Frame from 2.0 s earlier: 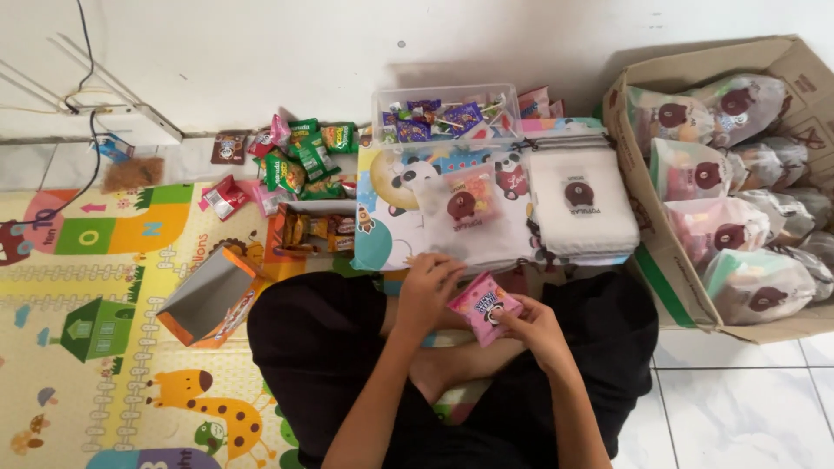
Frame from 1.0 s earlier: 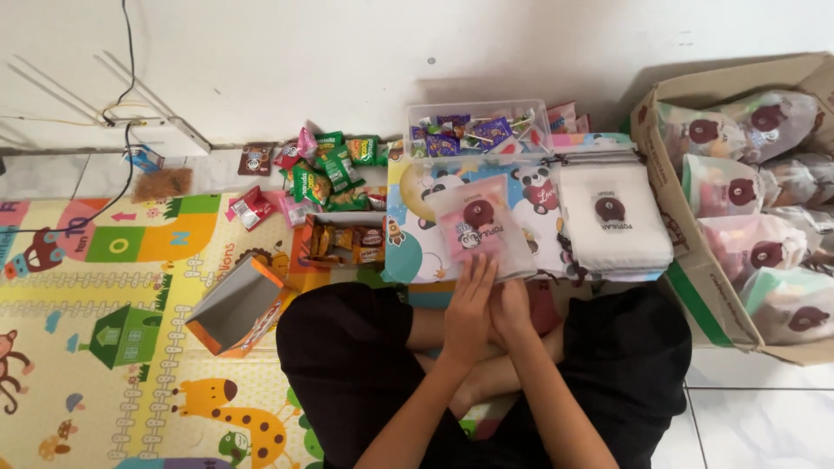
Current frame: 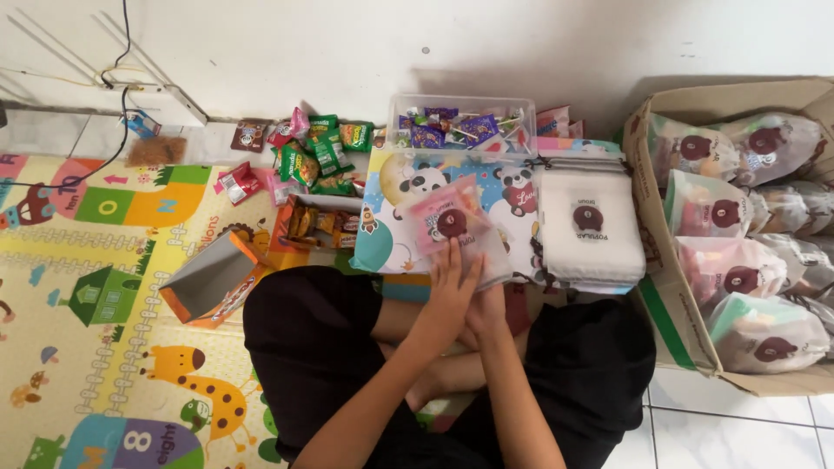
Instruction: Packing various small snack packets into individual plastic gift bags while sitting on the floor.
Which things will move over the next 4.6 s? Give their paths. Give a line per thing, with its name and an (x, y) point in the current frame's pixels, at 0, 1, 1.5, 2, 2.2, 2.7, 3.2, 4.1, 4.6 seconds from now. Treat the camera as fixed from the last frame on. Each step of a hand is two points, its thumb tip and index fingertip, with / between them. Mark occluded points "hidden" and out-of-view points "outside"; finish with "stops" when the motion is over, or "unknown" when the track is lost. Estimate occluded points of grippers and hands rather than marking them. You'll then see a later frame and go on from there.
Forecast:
translucent bear-print drawstring bag: (456, 234) (467, 249) (454, 233) (448, 233) (450, 232) (458, 241) (451, 236) (441, 235) (447, 226)
pink snack packet: (440, 221) (444, 214) (442, 216) (436, 216) (434, 214) (438, 213) (438, 218) (425, 207) (444, 200)
left hand: (458, 296)/(483, 254) (475, 236)/(463, 201) (479, 292)/(504, 268) (467, 285)/(486, 261) (479, 281)/(478, 249) (479, 235)/(463, 194) (452, 293)/(475, 262) (416, 281)/(434, 248) (415, 276)/(431, 255)
right hand: (491, 251)/(466, 239) (493, 256)/(461, 241) (495, 259)/(472, 246) (492, 265)/(479, 258) (485, 269)/(476, 264) (505, 256)/(480, 243) (486, 268)/(461, 266) (423, 210)/(427, 189) (420, 209)/(424, 189)

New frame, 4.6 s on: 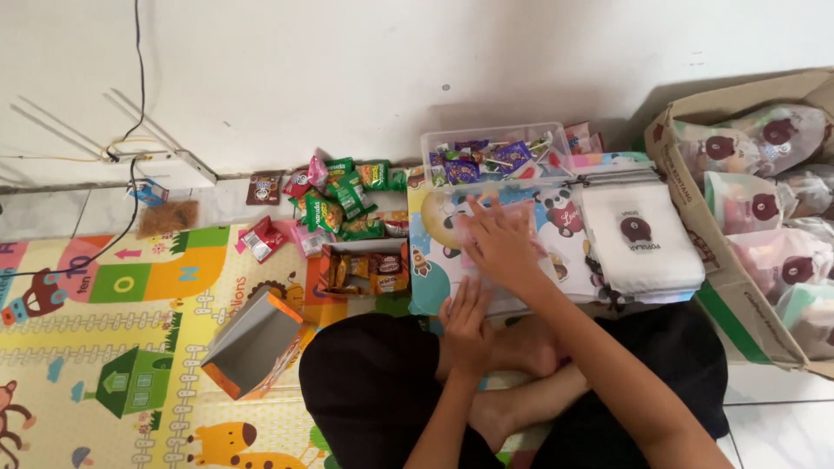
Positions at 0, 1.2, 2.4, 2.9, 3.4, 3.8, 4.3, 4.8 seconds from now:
red lollipop in purple and white wrapper: (511, 155) (511, 155) (556, 140) (556, 324) (558, 323) (539, 319) (525, 276) (516, 254)
left hand: (479, 312)/(494, 287) (485, 300)/(501, 287) (503, 302)/(513, 290) (512, 301)/(513, 300) (508, 302)/(512, 297) (512, 306)/(517, 302) (522, 315)/(527, 309) (526, 316)/(531, 312)
right hand: (466, 242)/(465, 221) (480, 247)/(487, 207) (544, 147)/(559, 126) (562, 353)/(561, 329) (553, 328)/(567, 312) (547, 322)/(547, 316) (530, 306)/(539, 293) (540, 309)/(547, 297)

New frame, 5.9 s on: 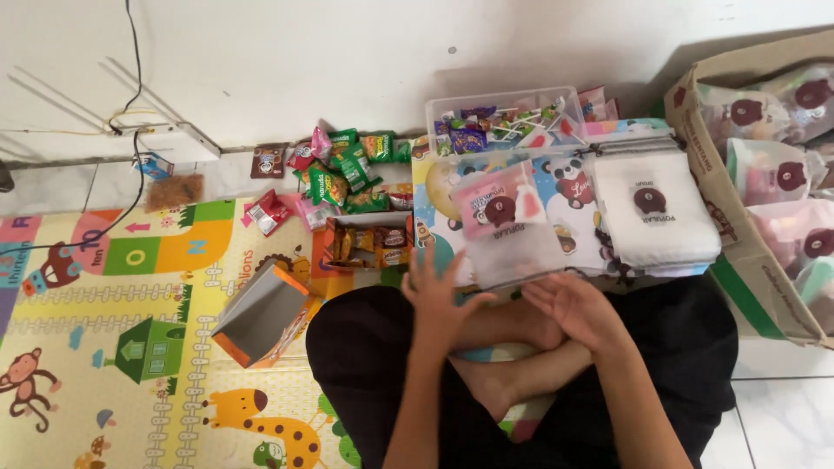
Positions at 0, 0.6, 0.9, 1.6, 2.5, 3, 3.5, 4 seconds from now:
orange snack packet: hidden hidden hidden (499, 300) (562, 293) (553, 274) (519, 249) (537, 238)
left hand: (500, 297)/(465, 252) (384, 246)/(387, 240) (395, 243)/(380, 245) (445, 294)/(434, 288) (497, 294)/(494, 274) (496, 280)/(492, 267) (493, 273)/(495, 265) (493, 266)/(496, 263)
right hand: (554, 275)/(550, 275) (535, 314)/(516, 304) (534, 311)/(516, 303) (529, 314)/(510, 306) (542, 298)/(540, 282) (532, 278)/(543, 271) (506, 267)/(513, 260) (506, 261)/(515, 250)

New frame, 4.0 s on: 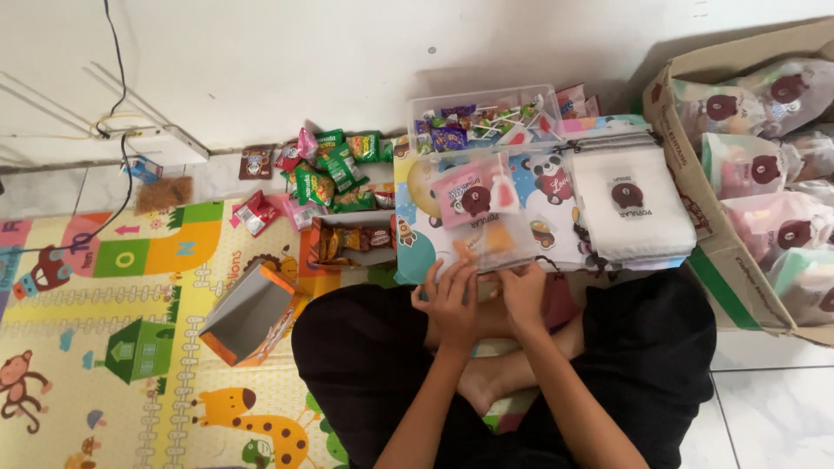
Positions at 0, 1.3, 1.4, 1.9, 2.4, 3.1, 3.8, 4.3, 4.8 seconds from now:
translucent bear-print drawstring bag: (482, 212) (485, 215) (487, 215) (479, 215) (476, 220) (465, 233) stops
pink snack packet: (470, 193) (470, 193) (470, 193) (470, 193) (470, 193) (484, 240) (478, 240) (477, 249) (476, 241)
red lollipop in purple and white wrapper: (503, 193) (503, 193) (503, 193) (503, 193) (503, 193) (460, 245) (448, 234) (451, 236) (456, 219)
left hand: (475, 269)/(478, 267) (459, 281)/(469, 274) (454, 277)/(465, 269) (393, 277)/(400, 288) (364, 298)/(359, 279) (495, 295)/(464, 262) (442, 283)/(450, 273) (436, 283)/(444, 281) (423, 257)/(433, 249)
right hand: (491, 263)/(501, 252) (565, 249)/(557, 268) (571, 247)/(562, 267) (621, 241)/(612, 258) (547, 240)/(546, 216) (516, 268)/(529, 230) (512, 272)/(520, 247) (505, 274)/(503, 270) (505, 273)/(503, 271)

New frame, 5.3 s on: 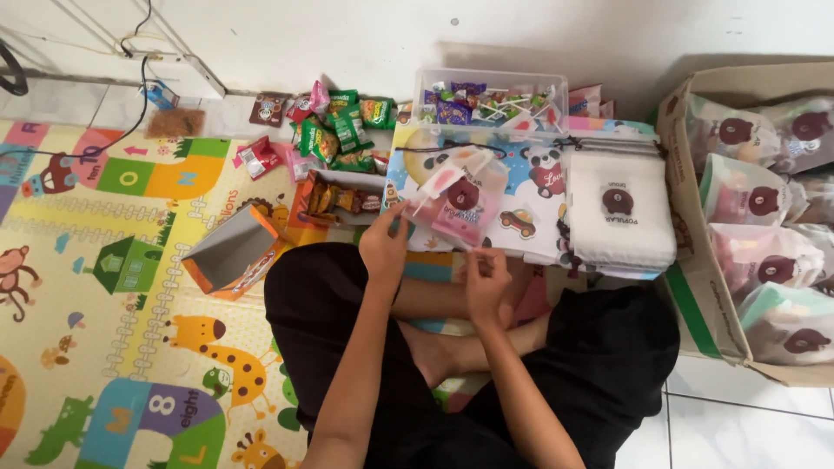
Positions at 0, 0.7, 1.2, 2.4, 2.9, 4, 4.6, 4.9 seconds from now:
translucent bear-print drawstring bag: (457, 198) (442, 204) (442, 202) (504, 253) (596, 324) outside outside outside
pink snack packet: (463, 212) (444, 220) (444, 219) (484, 259) (576, 314) outside outside outside
red lollipop in purple and white wrapper: (442, 180) (428, 180) (427, 179) (496, 235) (594, 311) hidden hidden hidden
orange snack packet: hidden hidden hidden (643, 239) outside hidden hidden hidden
left hand: (401, 217)/(404, 202) (381, 210)/(387, 202) (384, 209)/(383, 205) (442, 226)/(450, 232) (534, 282)/(537, 280) (517, 305)/(515, 304) stops
right hand: (469, 250)/(472, 252) (467, 263)/(461, 256) (452, 258)/(443, 256) (534, 271)/(542, 269) (657, 359)/(650, 352) outside outside (628, 272)/(631, 230)

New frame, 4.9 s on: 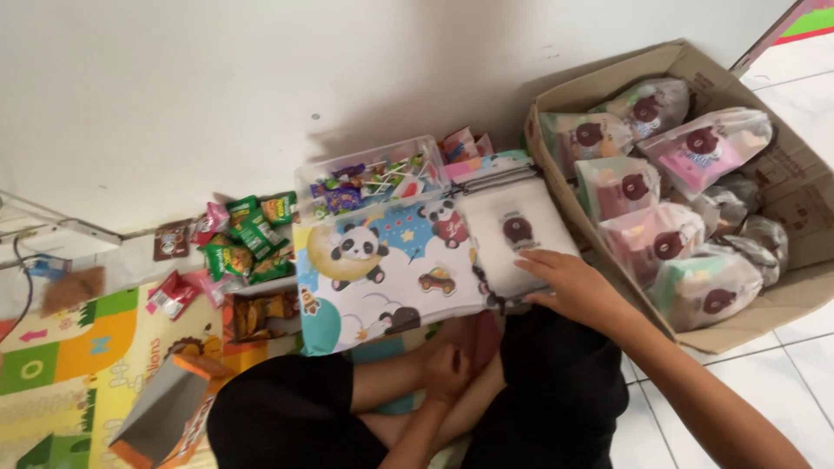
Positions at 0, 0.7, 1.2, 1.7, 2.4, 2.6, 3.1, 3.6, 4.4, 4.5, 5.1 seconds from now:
translucent bear-print drawstring bag: (519, 234) (441, 265) (428, 256) stops
green snack packet: hidden hidden hidden hidden (197, 261) (197, 261) (229, 240) (324, 285) (355, 274) (356, 282) (341, 286)
left hand: (463, 353)/(460, 356) (451, 370)/(450, 371) (424, 335)/(411, 306) (427, 337)/(412, 305) (244, 267)/(237, 272) (251, 248)/(245, 274) (238, 243)/(219, 234) (342, 272)/(303, 245) (392, 269)/(354, 244) (394, 279)/(355, 249) (386, 298)/(345, 258)
right hand: (531, 300)/(519, 262) (443, 322)/(435, 298) (405, 252)/(411, 222) (393, 247)/(407, 211) (398, 243)/(405, 229) (398, 243)/(406, 230) (397, 241)/(407, 230) (400, 239)/(408, 230) (407, 239)/(416, 230) (409, 241)/(418, 230) (431, 236)/(426, 232)

